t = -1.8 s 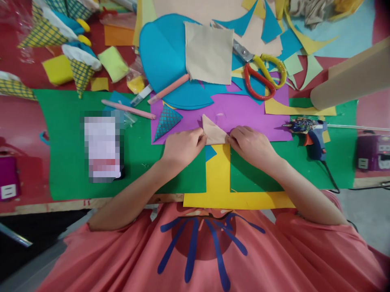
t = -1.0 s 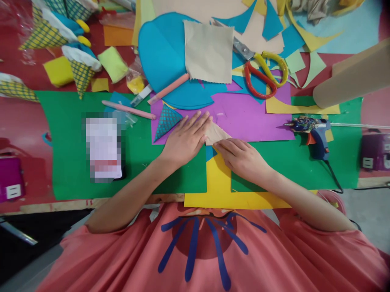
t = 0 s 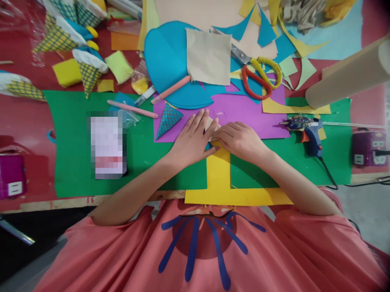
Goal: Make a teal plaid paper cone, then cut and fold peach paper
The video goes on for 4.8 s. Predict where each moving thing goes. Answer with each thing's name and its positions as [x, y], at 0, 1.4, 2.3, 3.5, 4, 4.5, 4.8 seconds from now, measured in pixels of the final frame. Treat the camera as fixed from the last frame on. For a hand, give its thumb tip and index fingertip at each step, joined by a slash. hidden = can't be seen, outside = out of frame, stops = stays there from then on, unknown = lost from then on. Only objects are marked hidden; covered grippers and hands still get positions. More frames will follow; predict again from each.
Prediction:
folded beige cloth piece: [213, 131] [221, 116] [218, 126] [228, 122] [229, 124] stops
left hand: [213, 144]/[217, 121] [206, 111]/[205, 121] [207, 120]/[205, 121] [213, 120]/[205, 122] [216, 124]/[212, 123] [212, 128]/[212, 128] [214, 124]/[212, 124]
right hand: [220, 137]/[217, 137] [217, 120]/[214, 115] [214, 133]/[212, 133] [224, 121]/[221, 118] [224, 123]/[220, 122] [223, 127]/[219, 122] [226, 126]/[222, 120]

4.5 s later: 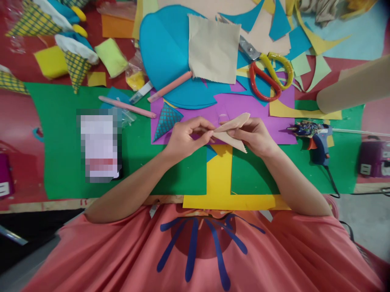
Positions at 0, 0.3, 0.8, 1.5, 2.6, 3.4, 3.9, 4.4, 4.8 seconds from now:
folded beige cloth piece: [231, 131] [233, 131] [228, 136] [226, 134] [227, 132] [224, 132] [222, 128] [223, 129] [223, 132]
left hand: [214, 133]/[214, 132] [218, 130]/[214, 128] [213, 125]/[211, 124] [218, 129]/[217, 128] [220, 135]/[217, 134] [223, 140]/[219, 133] [222, 131]/[212, 131] [216, 137]/[215, 134] [215, 140]/[220, 138]
right hand: [227, 133]/[222, 127] [230, 131]/[226, 126] [229, 132]/[219, 133] [220, 135]/[223, 124] [227, 134]/[225, 130] [223, 133]/[225, 129] [220, 132]/[220, 136] [221, 133]/[218, 140] [226, 129]/[221, 140]

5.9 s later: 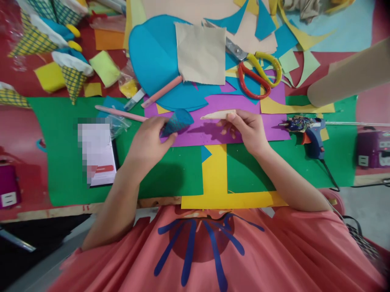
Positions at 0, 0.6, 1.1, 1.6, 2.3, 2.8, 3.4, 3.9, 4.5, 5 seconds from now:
folded beige cloth piece: [219, 115] [220, 129] hidden hidden hidden hidden hidden hidden [187, 138] [196, 142]
teal plaid paper cone: [177, 122] [203, 133] [206, 141] [213, 134] [218, 126] [221, 128] [223, 127] [218, 131] [187, 140] [197, 145]
left hand: [174, 133]/[174, 125] [194, 134]/[199, 125] [196, 137]/[195, 137] [201, 140]/[203, 124] [194, 121]/[190, 122] [196, 126]/[193, 126] [196, 129]/[195, 129] [196, 135]/[204, 127] [199, 138]/[187, 138] [200, 144]/[196, 144]
right hand: [229, 110]/[221, 122] [218, 134]/[215, 131] [212, 143]/[212, 150] [218, 133]/[222, 144] [216, 129]/[219, 135] [217, 128]/[235, 141] [219, 128]/[228, 136] [220, 128]/[231, 141] [231, 160]/[215, 142] [199, 168]/[192, 147]

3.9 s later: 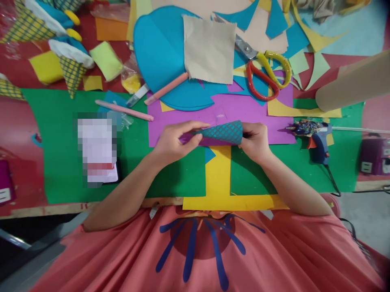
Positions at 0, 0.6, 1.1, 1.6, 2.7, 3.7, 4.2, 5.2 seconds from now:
folded beige cloth piece: hidden [191, 138] [201, 143] hidden hidden hidden hidden hidden
teal plaid paper cone: [224, 133] [191, 140] [202, 146] [202, 145] [204, 145] stops
left hand: [201, 135]/[209, 127] [204, 139]/[191, 138] [204, 145]/[200, 145] [202, 143]/[197, 143] [202, 143]/[198, 143] [196, 139]/[196, 139] [197, 137]/[196, 136] [197, 140]/[192, 140]
right hand: [227, 130]/[237, 143] [240, 165]/[224, 146] [204, 171]/[197, 149] [196, 168]/[194, 147] [202, 160]/[195, 144] [207, 160]/[200, 147] [213, 160]/[204, 155] [207, 161]/[195, 148]

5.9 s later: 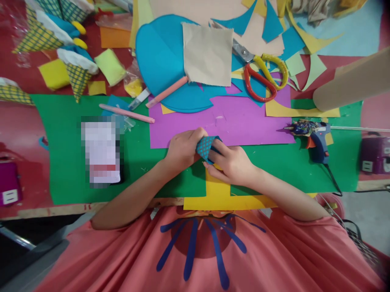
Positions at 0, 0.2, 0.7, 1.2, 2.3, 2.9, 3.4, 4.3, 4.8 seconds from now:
teal plaid paper cone: [206, 148] [206, 146] [205, 147] [206, 146] [201, 141] [206, 144] [201, 137] [193, 126] [193, 129]
beige cloth square with zigzag edges: [207, 54] [207, 54] [207, 54] [207, 54] [207, 54] [207, 54] [207, 54] [209, 120] [210, 127]
left hand: [202, 145]/[202, 141] [201, 144]/[202, 141] [199, 145]/[199, 140] [199, 141]/[200, 140] [202, 137]/[201, 135] [199, 138]/[202, 137] unknown
right hand: [204, 163]/[199, 152] [204, 162]/[202, 152] [214, 160]/[205, 159] [211, 158]/[206, 156] [215, 156]/[202, 147] [204, 160]/[200, 152] [202, 98]/[197, 92] [218, 147]/[203, 130] [215, 150]/[197, 139]

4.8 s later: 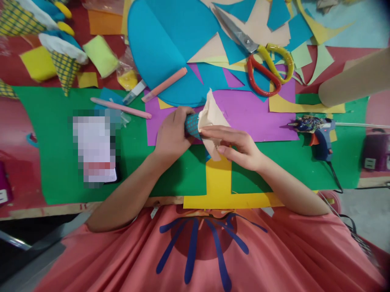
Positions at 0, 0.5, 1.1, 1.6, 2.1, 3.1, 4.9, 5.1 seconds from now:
teal plaid paper cone: [193, 125] [189, 125] [192, 126] [198, 131] [186, 128] [207, 135] hidden [186, 121]
beige cloth square with zigzag edges: [212, 123] [210, 133] [211, 133] [213, 134] [214, 137] [218, 151] hidden [211, 124]
left hand: [195, 131]/[192, 115] [199, 132]/[194, 121] [199, 126]/[192, 116] [197, 130]/[198, 121] [198, 129]/[196, 123] [199, 136]/[204, 132] unknown
right hand: [216, 148]/[197, 136] [224, 132]/[218, 126] [218, 141]/[201, 132] [213, 141]/[204, 136] [227, 123]/[216, 116] [219, 138]/[211, 139] [223, 171]/[213, 164] [221, 168]/[208, 152]

